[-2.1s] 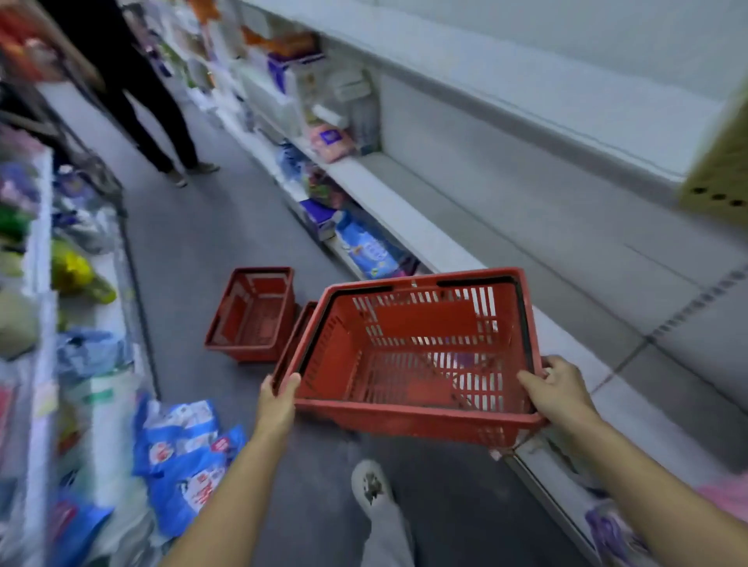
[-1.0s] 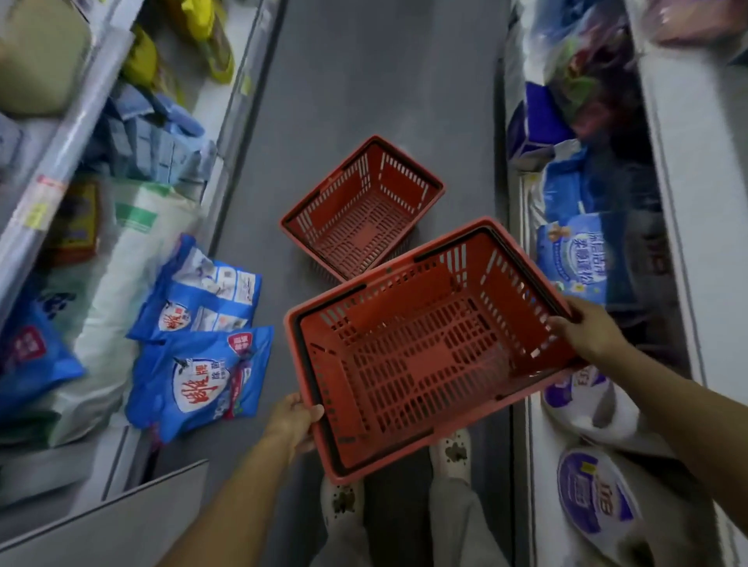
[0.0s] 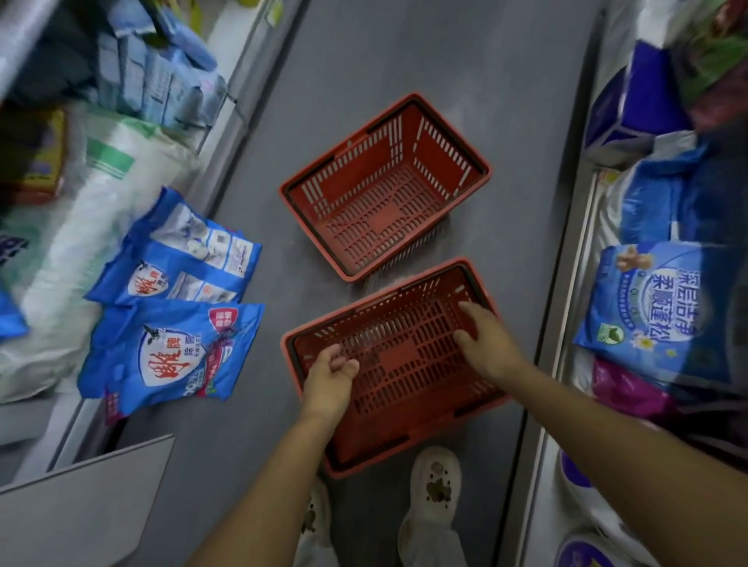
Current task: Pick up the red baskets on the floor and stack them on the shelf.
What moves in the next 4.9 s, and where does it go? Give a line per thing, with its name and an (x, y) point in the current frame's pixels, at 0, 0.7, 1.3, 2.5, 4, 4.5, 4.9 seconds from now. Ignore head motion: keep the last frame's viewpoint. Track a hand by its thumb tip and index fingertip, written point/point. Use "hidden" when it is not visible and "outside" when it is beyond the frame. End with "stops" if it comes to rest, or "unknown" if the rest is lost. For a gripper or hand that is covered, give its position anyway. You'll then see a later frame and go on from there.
red shopping basket with black handles: (386, 189) (382, 189) (375, 192) (404, 342) (394, 361) (377, 346) (358, 349)
left hand: (353, 361)/(340, 348) (318, 229)/(292, 227) (313, 222)/(291, 194) (294, 412)/(255, 358) (326, 417)/(307, 401) (284, 378)/(262, 362) (339, 415)/(330, 406)
right hand: (459, 333)/(463, 303) (422, 216)/(433, 213) (416, 215)/(419, 206) (450, 422)/(476, 403) (498, 362)/(519, 334) (472, 380)/(482, 373) (436, 414)/(449, 386)

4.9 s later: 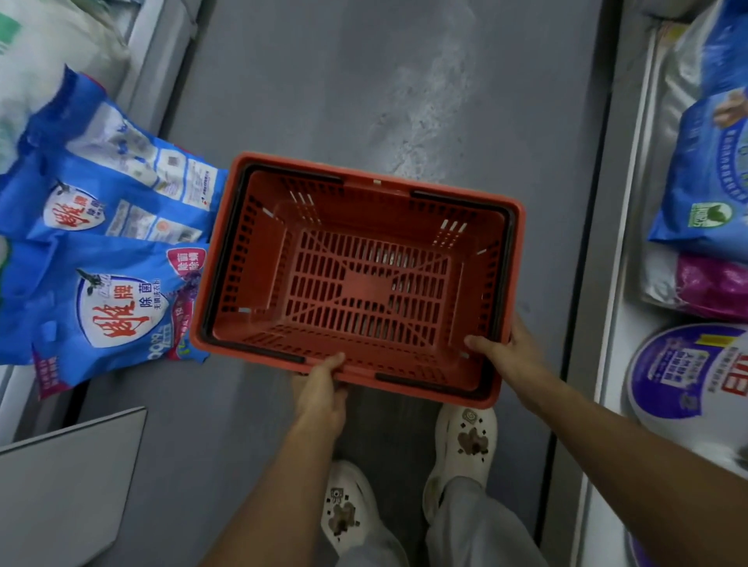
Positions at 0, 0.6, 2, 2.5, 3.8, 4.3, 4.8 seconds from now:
red shopping basket with black handles: (362, 278) (368, 292) hidden hidden hidden hidden hidden
left hand: (344, 361)/(331, 351) (298, 364)/(290, 343) unknown
right hand: (474, 347)/(487, 312) (541, 403)/(595, 333) unknown

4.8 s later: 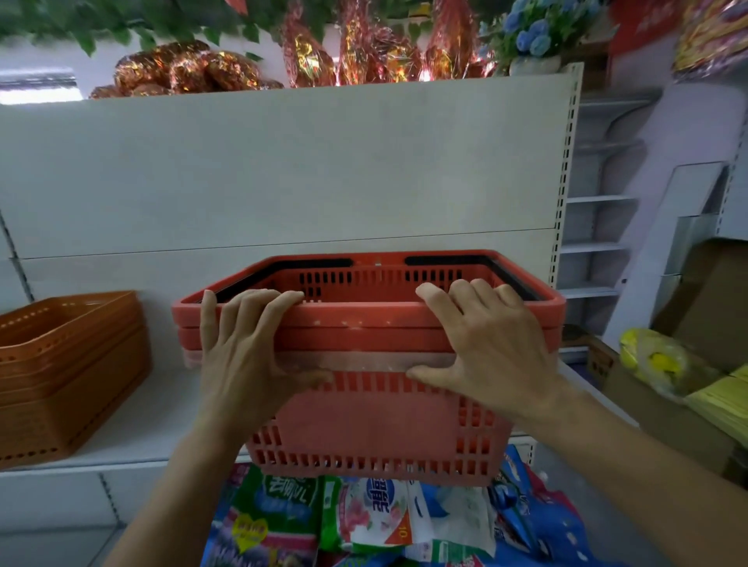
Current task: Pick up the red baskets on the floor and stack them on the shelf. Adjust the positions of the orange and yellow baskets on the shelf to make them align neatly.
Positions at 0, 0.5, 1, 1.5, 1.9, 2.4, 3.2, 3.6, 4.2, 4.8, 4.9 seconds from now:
red shopping basket with black handles: (372, 340) (478, 313) (489, 302) stops
red shopping basket with black handles: (372, 295) (478, 279) (489, 271) (482, 266) stops
red shopping basket with faded rim: (374, 419) (477, 382) (486, 370) (510, 365) stops
stack of small orange baskets: (64, 376) (64, 376) (64, 376) (64, 376) (64, 376) (64, 376) (124, 381) (239, 375) (302, 357) (180, 352) (180, 352)
left hand: (339, 370)/(300, 295) (475, 345)/(452, 279) (489, 326)/(466, 257) (233, 486)/(222, 428) outside outside (29, 397)/(1, 342) (165, 397)/(146, 330) (256, 381)/(239, 318) outside outside
right hand: (419, 370)/(439, 293) (551, 337)/(565, 275) (548, 322)/(567, 255) (291, 460)/(298, 424) (6, 477)/(34, 428) outside/(25, 329) (57, 409)/(88, 338) (221, 397)/(235, 334) (298, 382)/(309, 322) outside outside

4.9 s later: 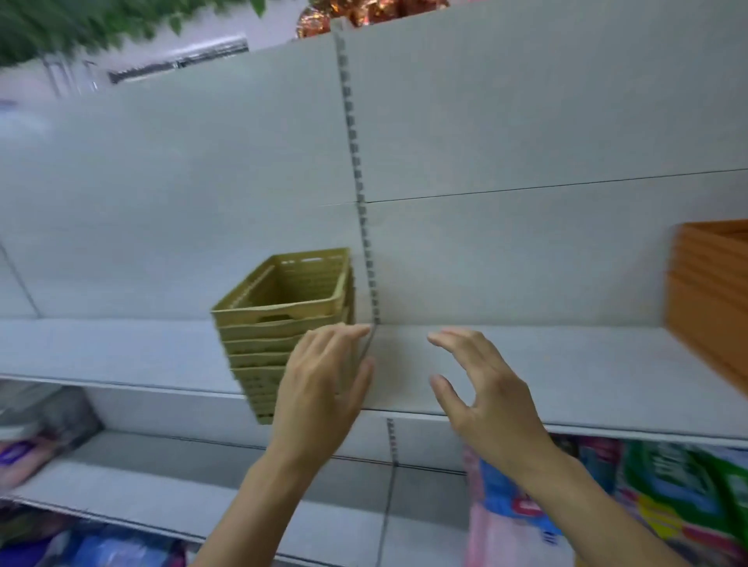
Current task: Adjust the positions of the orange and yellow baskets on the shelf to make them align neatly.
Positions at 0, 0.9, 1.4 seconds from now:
stack of small yellow-green baskets: (286, 321) (407, 343) (586, 342)
left hand: (370, 357)/(366, 327) (341, 344)/(323, 312) (604, 332)/(584, 299)
right hand: (438, 376)/(430, 334) (406, 358)/(418, 306) (693, 378)/(719, 307)

